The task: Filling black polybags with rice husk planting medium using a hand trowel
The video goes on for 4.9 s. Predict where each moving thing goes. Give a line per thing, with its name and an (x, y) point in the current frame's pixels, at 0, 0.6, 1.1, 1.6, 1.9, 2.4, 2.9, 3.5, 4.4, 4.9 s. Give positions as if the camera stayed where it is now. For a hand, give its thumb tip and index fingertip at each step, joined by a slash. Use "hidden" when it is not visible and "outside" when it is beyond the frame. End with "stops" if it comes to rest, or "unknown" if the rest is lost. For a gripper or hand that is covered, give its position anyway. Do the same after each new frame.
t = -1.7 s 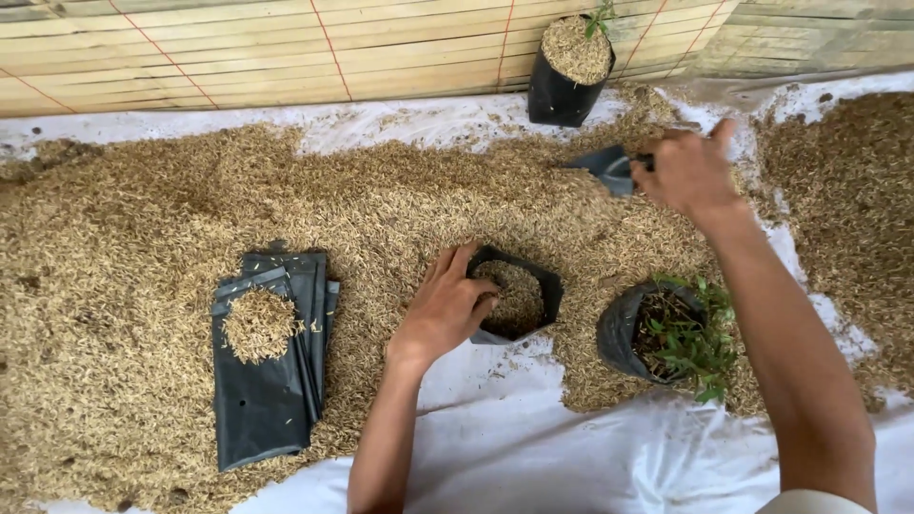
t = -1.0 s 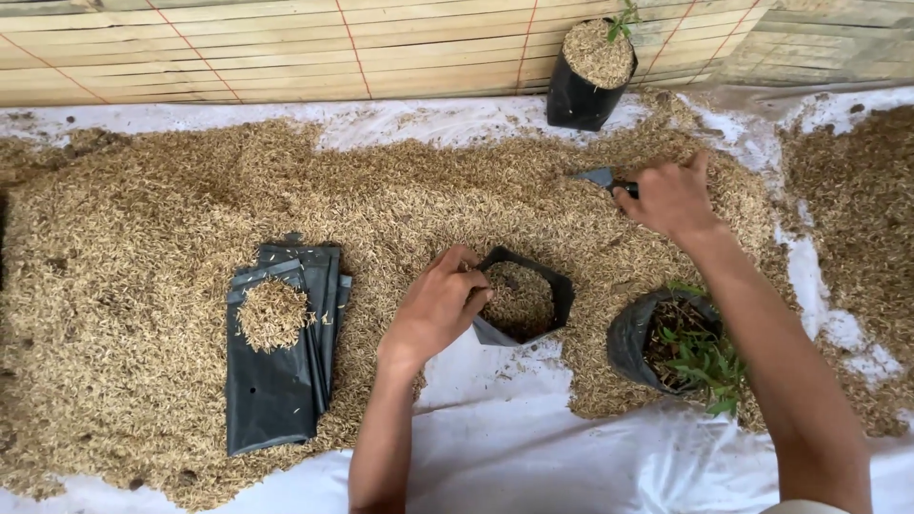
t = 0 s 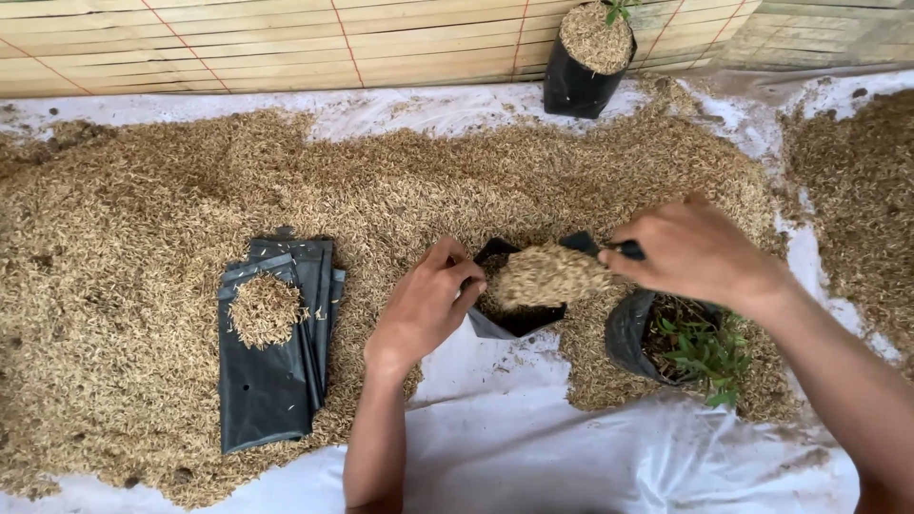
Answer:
dark hand trowel: (578, 260) (649, 179) (580, 140) (573, 158) (585, 159) (586, 242) (646, 268) (609, 272) (586, 287) (567, 269)
left hand: (483, 288)/(482, 279) (508, 306)/(505, 303) (486, 286)/(496, 270) (482, 285)/(485, 280) (478, 287)/(482, 281) (484, 283)/(478, 264) (494, 285)/(499, 262) (491, 263)/(506, 251) (499, 259)/(511, 245) (486, 258)/(486, 254)
right hand: (599, 258)/(616, 244) (682, 180)/(688, 162) (615, 165)/(610, 155) (599, 162)/(600, 160) (619, 160)/(627, 158) (613, 242)/(618, 232) (651, 269)/(672, 236) (592, 278)/(592, 260) (591, 282)/(583, 291) (564, 266)/(559, 274)

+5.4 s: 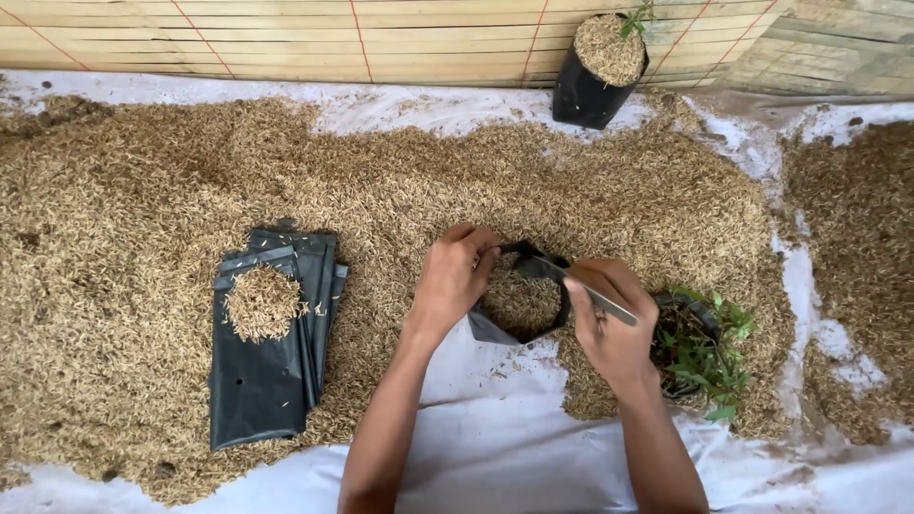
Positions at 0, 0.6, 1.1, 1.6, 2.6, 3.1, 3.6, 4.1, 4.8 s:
dark hand trowel: (574, 283) (539, 297) (563, 321) (548, 323) (597, 279) (605, 286) (589, 300) (595, 295) (601, 283)
left hand: (497, 255)/(498, 252) (492, 255)/(497, 252) (487, 253)/(492, 252) (487, 255)/(490, 251) (504, 268)/(513, 248) (506, 272)/(522, 255) (514, 269)/(524, 255) (458, 243)/(474, 230) (542, 359)/(458, 278)
right hand: (577, 276)/(566, 279) (534, 298)/(527, 296) (557, 313)/(548, 316) (550, 325)/(542, 330) (585, 277)/(588, 280) (598, 284)/(594, 278) (573, 299)/(566, 289) (583, 288)/(578, 284) (591, 276)/(591, 264)

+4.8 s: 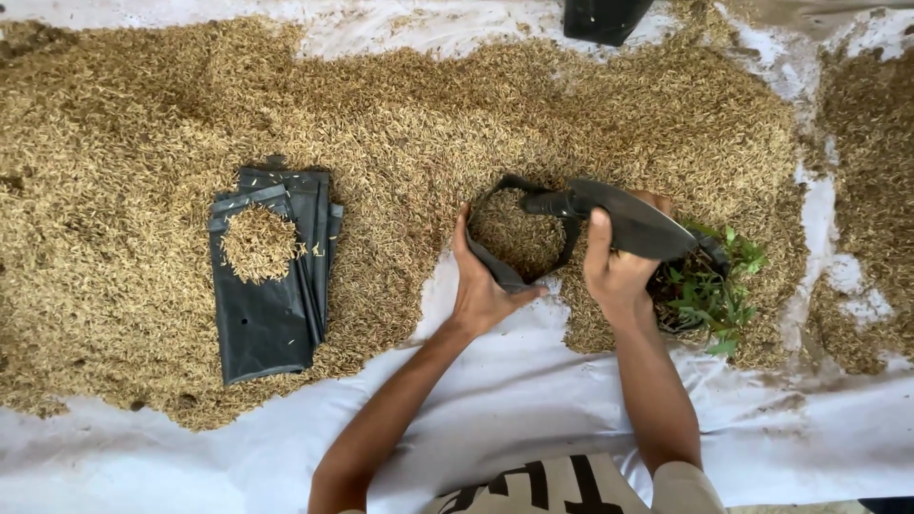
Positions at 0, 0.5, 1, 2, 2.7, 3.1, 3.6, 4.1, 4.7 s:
dark hand trowel: (611, 214) (622, 196) (605, 208) (584, 213) (625, 194) (634, 179) (607, 184) (573, 213) (546, 224)
open black polybag of rice husks: (520, 233) (526, 213) (523, 215) (518, 217) (526, 213) stops
left hand: (547, 294)/(460, 213) (547, 257)/(471, 190) (549, 274)/(472, 182) (547, 268)/(475, 185) (543, 269)/(478, 183) stops
right hand: (601, 207)/(602, 195) (603, 203)/(619, 177) (587, 211)/(595, 193) (572, 223)/(577, 213) (609, 201)/(603, 213) (618, 181)/(612, 181) (594, 182)/(578, 194) (564, 212)/(564, 201) (538, 225)/(549, 214)

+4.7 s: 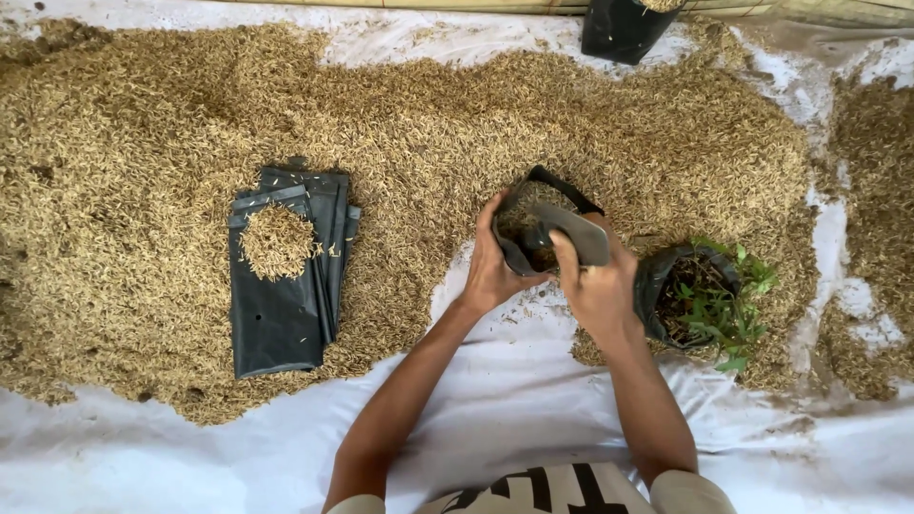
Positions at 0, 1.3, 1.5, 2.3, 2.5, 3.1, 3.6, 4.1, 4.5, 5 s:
dark hand trowel: (563, 233) (607, 214) (598, 211) (689, 221) (690, 95) (614, 75) (581, 69) (649, 134) (617, 209) (735, 97)
right hand: (555, 234)/(566, 223) (593, 217)/(604, 212) (584, 211)/(593, 201) (765, 228)/(803, 211) (740, 114)/(772, 111) (657, 110)/(651, 113) (619, 76)/(621, 98) (677, 129)/(688, 113) (656, 203)/(672, 183) (769, 88)/(797, 83)

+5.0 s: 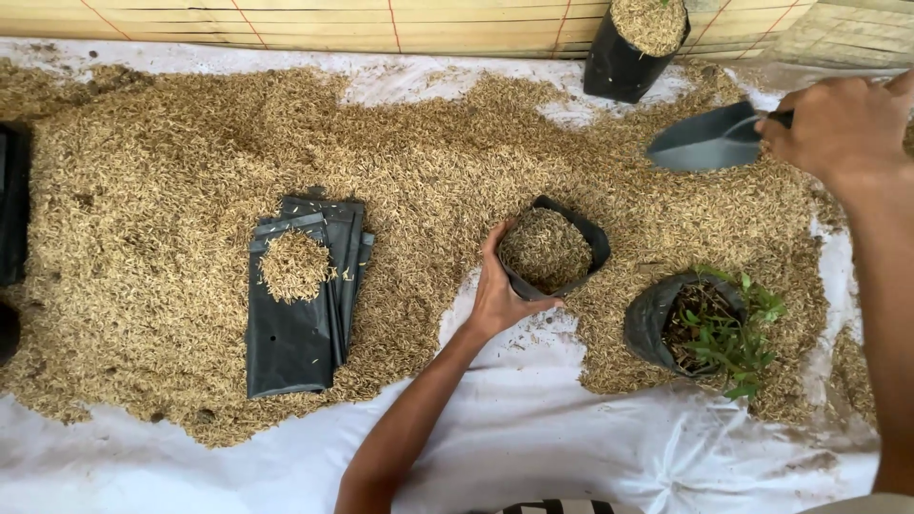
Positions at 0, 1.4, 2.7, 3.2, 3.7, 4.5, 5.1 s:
dark hand trowel: (725, 136) (639, 217) (757, 271) (642, 269) (627, 236) (636, 260) (659, 293)
left hand: (562, 306)/(501, 222) (504, 227)/(535, 198) (542, 219)/(548, 225) (538, 217)/(543, 206) (544, 223)/(549, 209) (542, 220)/(548, 203) (538, 209)/(537, 192)
right hand: (756, 127)/(784, 122) (670, 221)/(748, 231) (716, 260)/(732, 252) (623, 255)/(618, 256) (612, 231)/(604, 240) (629, 255)/(631, 248) (587, 243)/(588, 262)

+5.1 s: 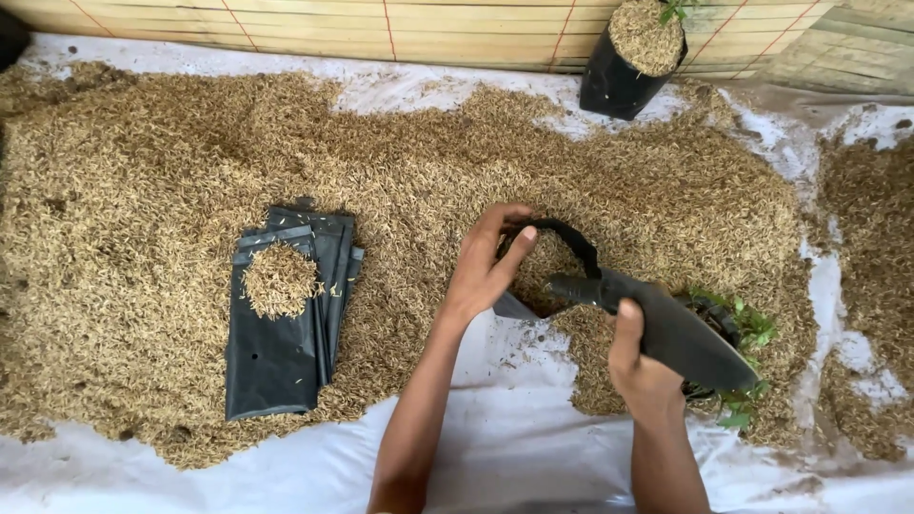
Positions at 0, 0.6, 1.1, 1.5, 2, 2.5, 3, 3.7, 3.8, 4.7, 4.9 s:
dark hand trowel: (654, 320) (572, 300) (566, 302) (630, 304) (573, 289) (604, 272) (619, 263) (615, 268) (626, 276) (635, 262) (647, 263)
left hand: (532, 228)/(531, 211) (508, 255)/(496, 273) (511, 252)/(499, 272) (509, 245)/(501, 253) (509, 241)/(502, 254) (506, 240)/(501, 253) (513, 239)/(510, 241) (526, 239)/(530, 226) (525, 236)/(532, 223) (515, 243)/(516, 219) (506, 245)/(512, 225)
right hand: (581, 266)/(582, 285) (554, 285)/(550, 308) (551, 288)/(552, 309) (600, 286)/(585, 298) (564, 274)/(556, 281) (596, 258)/(588, 260) (613, 258)/(611, 258) (598, 255)/(600, 267) (606, 264)/(609, 280) (616, 262)/(637, 233) (622, 264)/(656, 233)

